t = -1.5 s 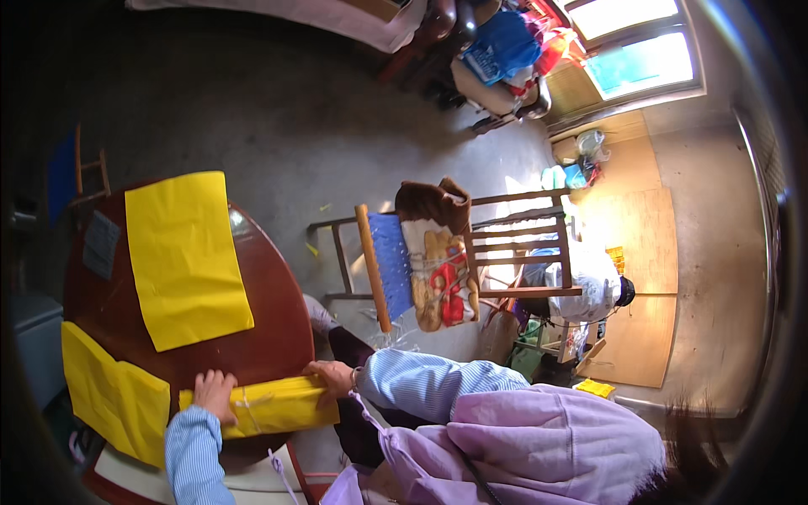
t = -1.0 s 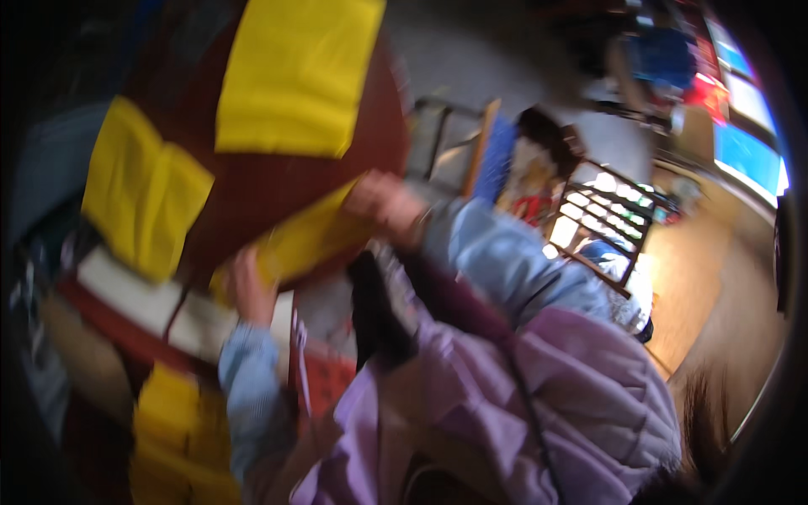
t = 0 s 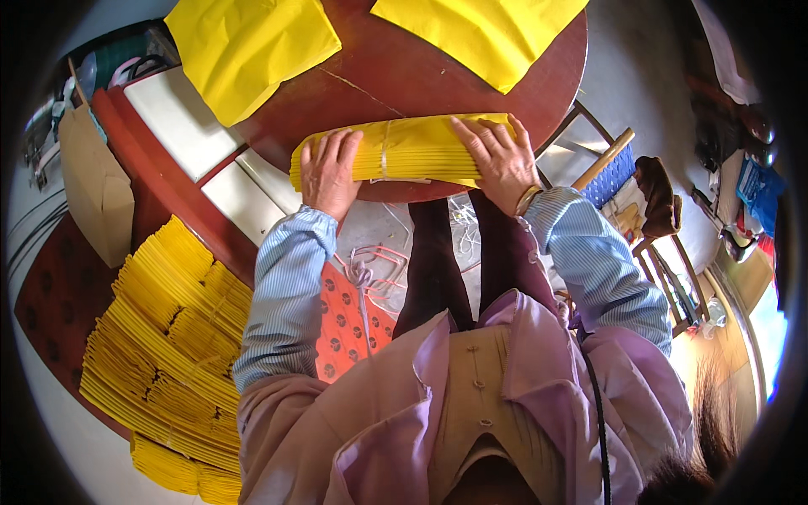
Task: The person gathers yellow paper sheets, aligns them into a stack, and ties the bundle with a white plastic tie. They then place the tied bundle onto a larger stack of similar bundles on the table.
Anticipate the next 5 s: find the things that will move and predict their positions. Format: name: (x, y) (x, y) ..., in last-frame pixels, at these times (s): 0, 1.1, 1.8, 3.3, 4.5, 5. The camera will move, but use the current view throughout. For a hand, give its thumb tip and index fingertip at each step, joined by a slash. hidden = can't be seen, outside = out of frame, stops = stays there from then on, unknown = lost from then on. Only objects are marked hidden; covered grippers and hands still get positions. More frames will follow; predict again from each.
tied bundle of yellow paper sheets: (404, 149) (389, 155) (383, 150) (400, 161) (358, 180) outside
left hand: (354, 168)/(356, 132) (333, 150)/(332, 111) (349, 125)/(341, 99) (398, 168)/(393, 162) (378, 321)/(315, 273) (265, 462)/(260, 458)
right hand: (473, 162)/(453, 118) (482, 144)/(477, 121) (441, 167)/(446, 120) (394, 148)/(408, 129) (419, 158)/(374, 146) unknown

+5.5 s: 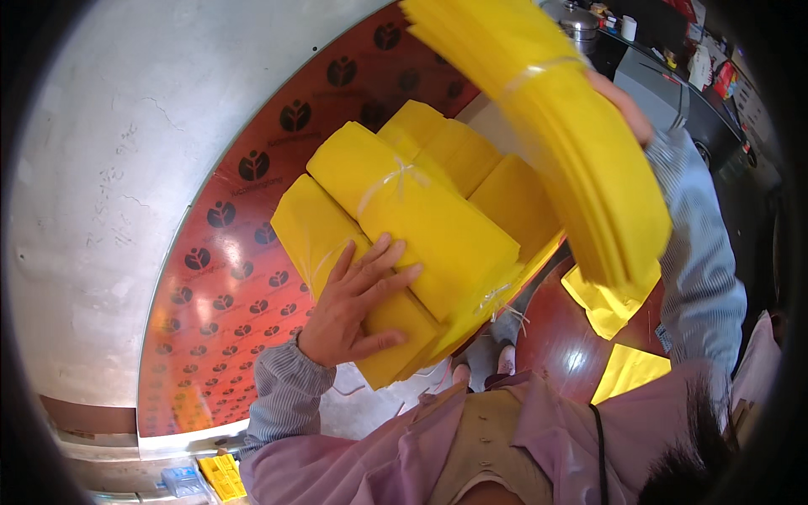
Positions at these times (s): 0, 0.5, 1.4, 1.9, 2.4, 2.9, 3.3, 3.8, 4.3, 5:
tied bundle of yellow paper sheets: (562, 120) (465, 144) (472, 151) (434, 160) (420, 166) (450, 158) (474, 156) (485, 162) (485, 169) (491, 156)
left hand: (413, 343)/(413, 268) (420, 343)/(424, 274) (331, 299)/(311, 256) (308, 251)/(317, 218) (314, 212)/(317, 183) (375, 115)/(381, 78) (433, 151)/(432, 110) (443, 92)/(441, 83) (439, 96)/(438, 101) (420, 109)/(432, 83)
right hand: (586, 82)/(552, 77) (461, 114)/(448, 128) (485, 121)/(481, 124) (470, 159)/(449, 118) (441, 381)/(417, 332) (598, 194)/(596, 154) (534, 212)/(526, 184) (574, 173)/(556, 159) (580, 170)/(547, 161) (581, 158)/(555, 155)

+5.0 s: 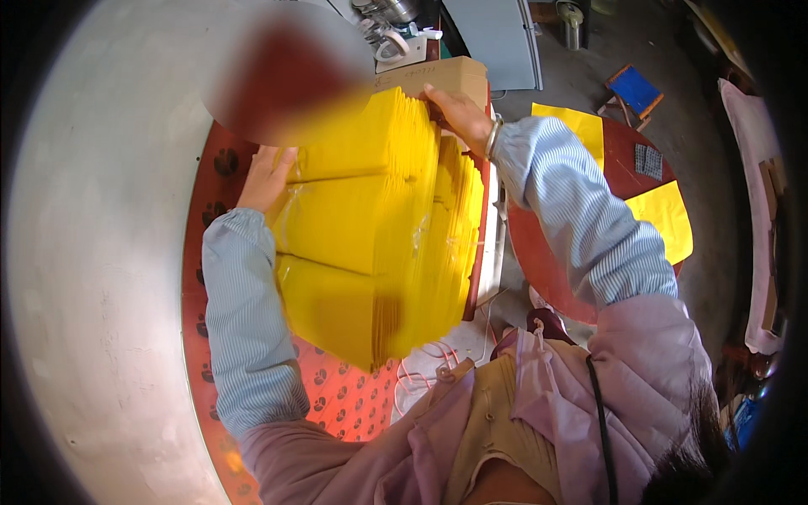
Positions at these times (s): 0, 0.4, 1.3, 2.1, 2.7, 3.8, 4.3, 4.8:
tied bundle of yellow paper sheets: (353, 139) (346, 144) (393, 121) (384, 124) (363, 137) (381, 122) (345, 135) (336, 145)
left hand: (287, 147)/(285, 123) (265, 186)/(264, 156) (398, 186)/(406, 118) (378, 169)/(364, 100) (372, 185)/(348, 141) (303, 95)/(281, 107) (319, 138)/(335, 133) (269, 146)/(252, 133)
right hand: (424, 83)/(412, 99) (424, 80)/(410, 95) (425, 127)/(408, 114) (424, 172)/(412, 164) (410, 204)/(412, 197) (413, 189)/(413, 134) (397, 162)/(388, 101) (425, 125)/(416, 88)

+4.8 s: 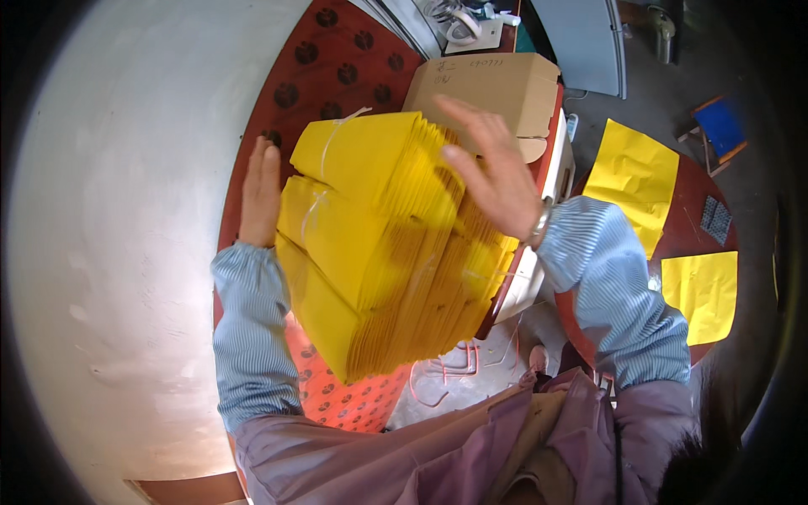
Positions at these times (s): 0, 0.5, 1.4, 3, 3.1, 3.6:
tied bundle of yellow paper sheets: (366, 155) (366, 155) (386, 127) (396, 133) (395, 133) (391, 139)
left hand: (285, 158)/(276, 134) (248, 369)/(248, 356) (326, 128)/(320, 122) (347, 140)/(338, 110) (347, 140)/(338, 110) (338, 145)/(330, 116)
right hand: (447, 158)/(446, 107) (585, 388)/(587, 383) (387, 159)/(387, 108) (424, 143)/(435, 129) (424, 145)/(432, 130) (423, 176)/(419, 162)

